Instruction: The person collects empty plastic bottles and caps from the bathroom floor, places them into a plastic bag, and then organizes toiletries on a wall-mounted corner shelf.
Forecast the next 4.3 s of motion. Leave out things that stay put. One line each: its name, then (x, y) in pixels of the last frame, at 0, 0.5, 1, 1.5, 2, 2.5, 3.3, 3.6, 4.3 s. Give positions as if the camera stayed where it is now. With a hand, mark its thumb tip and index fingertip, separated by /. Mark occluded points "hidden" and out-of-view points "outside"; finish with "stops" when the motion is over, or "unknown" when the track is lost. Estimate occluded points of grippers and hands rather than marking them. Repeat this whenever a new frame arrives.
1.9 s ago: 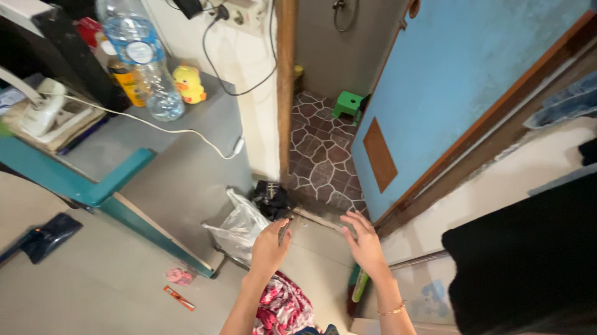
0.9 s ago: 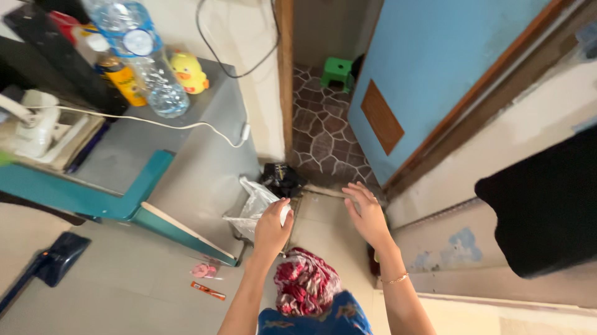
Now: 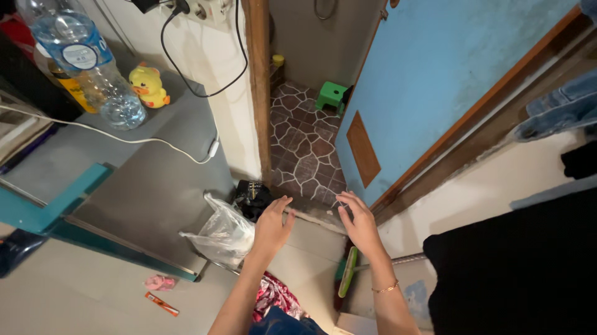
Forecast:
left hand: (292, 211)/(289, 197) (292, 173)/(289, 161) (279, 109)/(273, 91) (288, 44)/(285, 27) outside outside outside outside outside
right hand: (340, 208)/(339, 197) (338, 166)/(337, 157) (321, 98)/(322, 91) (330, 37)/(333, 29) outside outside outside outside outside

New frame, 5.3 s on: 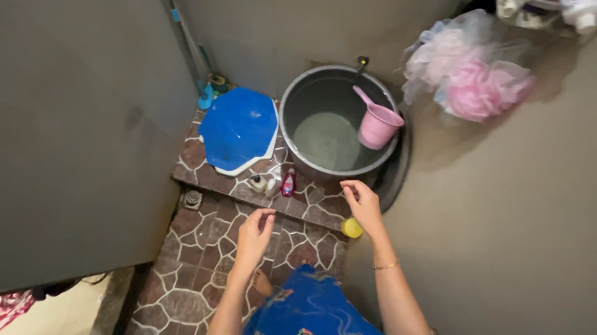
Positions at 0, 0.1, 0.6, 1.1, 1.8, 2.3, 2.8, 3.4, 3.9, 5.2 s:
tall clear bottle with green neck ring: (315, 193) (315, 193) (315, 193) (315, 193) (303, 200) (273, 222) (276, 215) (267, 191) (267, 169) (254, 174)
small clear bottle with pink label: (283, 133) (283, 133) (283, 133) (283, 133) (283, 133) (283, 133) (283, 133) (283, 133) (283, 133) (271, 125)
left hand: (272, 216)/(272, 212) (273, 214)/(273, 209) (284, 204)/(284, 203) (290, 206)/(290, 203) (301, 201)/(293, 181) (287, 204)/(278, 189) (264, 176)/(261, 188) (240, 150)/(251, 159) (236, 132)/(246, 138) (230, 140)/(235, 144)
right hand: (346, 188)/(344, 183) (344, 186)/(342, 181) (324, 179)/(323, 176) (321, 185)/(322, 176) (310, 187)/(310, 178) (300, 182)/(301, 180) (266, 160)/(265, 160) (264, 148)/(267, 144) (275, 131)/(278, 130) (276, 130)/(279, 129)

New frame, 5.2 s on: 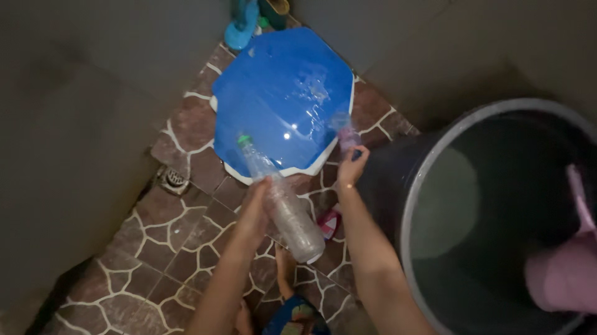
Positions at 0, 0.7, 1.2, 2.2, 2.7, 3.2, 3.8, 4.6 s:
tall clear bottle with green neck ring: (283, 203) (278, 186) (327, 185) (157, 121) (99, 97) (139, 89) (171, 112) (157, 111)
small clear bottle with pink label: (347, 136) (310, 180) (302, 160) (126, 104) (73, 87) (118, 77) (157, 94) (138, 83)
small green bottle cap: (264, 22) (264, 22) (264, 22) (264, 22) (264, 22) (264, 22) (264, 22) (252, 34)
left hand: (266, 178)/(272, 177) (246, 158)/(265, 156) (346, 200)/(319, 170) (174, 148)/(136, 105) (112, 127)/(79, 85) (146, 117)/(124, 76) (180, 128)/(166, 96) (165, 127)/(143, 92)
right hand: (351, 148)/(356, 147) (332, 192)/(334, 190) (330, 180)/(314, 172) (252, 123)/(248, 100) (234, 70)/(233, 63) (232, 52)/(232, 41) (225, 31)/(230, 25) (231, 19)/(229, 13)

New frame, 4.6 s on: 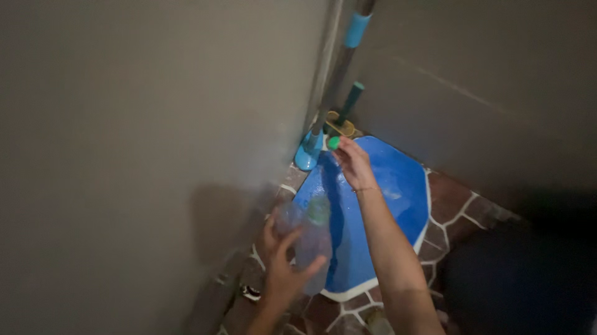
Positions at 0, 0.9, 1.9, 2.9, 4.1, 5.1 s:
tall clear bottle with green neck ring: (314, 248) outside outside outside outside outside
small clear bottle with pink label: (288, 220) outside outside outside outside outside
small green bottle cap: (333, 143) (333, 219) hidden outside hidden outside
left hand: (322, 262)/(302, 231) outside/(292, 298) outside outside outside outside
right hand: (340, 146)/(337, 141) (354, 290)/(341, 274) outside outside outside outside

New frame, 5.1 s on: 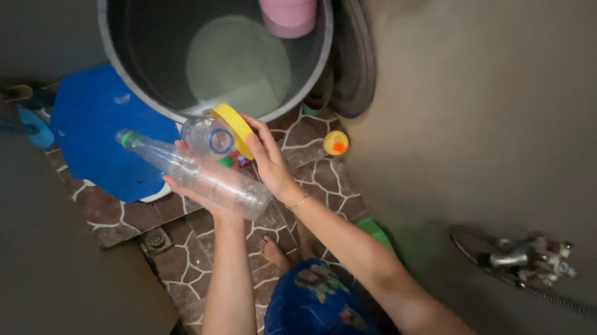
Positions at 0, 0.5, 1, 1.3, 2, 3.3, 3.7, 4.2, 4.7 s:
tall clear bottle with green neck ring: (201, 177) (211, 189) (251, 198) (252, 199) (253, 190) (222, 209) (233, 205) (231, 201) (243, 190)
small clear bottle with pink label: (209, 139) (224, 159) (270, 179) (269, 181) (271, 171) (243, 194) (250, 188) (253, 186) (266, 170)
small green bottle cap: (225, 162) hidden hidden hidden hidden (240, 198) hidden hidden hidden
round yellow lid: (234, 130) (281, 158) (322, 162) (324, 148) (322, 144) (284, 154) stops
small yellow tub: (336, 142) (336, 142) (336, 142) (336, 142) (336, 142) (336, 142) (336, 142) (336, 142) (351, 159)
teal ball: (311, 109) (311, 109) (311, 109) (311, 109) (311, 109) hidden (314, 152) (326, 158) (376, 144)
left hand: (166, 182)/(182, 142) (190, 196)/(180, 164) (225, 190)/(242, 174) (224, 189)/(243, 174) (229, 184)/(246, 169) (202, 201)/(211, 183) (208, 202)/(217, 183) (204, 196)/(223, 177) (210, 179)/(235, 157)
right hand: (251, 136)/(242, 119) (294, 149)/(280, 148) (323, 156)/(327, 149) (325, 141)/(329, 137) (328, 138)/(330, 138) (312, 119)/(317, 118) (318, 148)/(322, 137) (332, 157)/(332, 151) (370, 151)/(358, 143)

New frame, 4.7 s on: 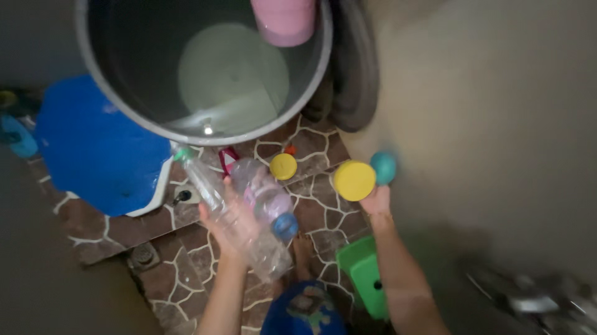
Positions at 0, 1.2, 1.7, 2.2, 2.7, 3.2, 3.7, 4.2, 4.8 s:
tall clear bottle with green neck ring: (235, 219) (160, 240) (208, 242) (225, 224) (261, 206) (239, 234) (234, 238) (236, 234) (242, 228)
small clear bottle with pink label: (262, 196) (194, 204) (224, 212) (244, 201) (279, 188) (257, 214) (250, 219) (253, 214) (259, 209)
small green bottle cap: hidden (190, 230) (223, 230) (241, 217) (267, 205) (246, 232) (241, 235) (244, 231) (250, 226)
round yellow lid: (284, 167) (284, 167) (284, 167) (284, 167) (284, 167) (284, 167) (284, 167) (286, 181) (309, 159)
small yellow tub: (354, 181) hidden (318, 151) (299, 152) stops
teal ball: (382, 167) (321, 163) (306, 168) (312, 172) (323, 148) (314, 154) (314, 154) (314, 154) hidden
left hand: (199, 206)/(228, 181) (109, 244)/(147, 206) (174, 247)/(194, 219) (197, 225)/(213, 204) (240, 202)/(251, 190) (223, 234)/(231, 220) (217, 239)/(225, 225) (219, 234)/(229, 219) (224, 227)/(234, 212)
right hand: (376, 175)/(364, 165) (329, 167)/(330, 159) (315, 165)/(316, 157) (323, 173)/(320, 164) (331, 150)/(333, 145) (295, 167)/(287, 155) (297, 154)/(290, 145) (286, 174)/(280, 170) (318, 171)/(320, 160)

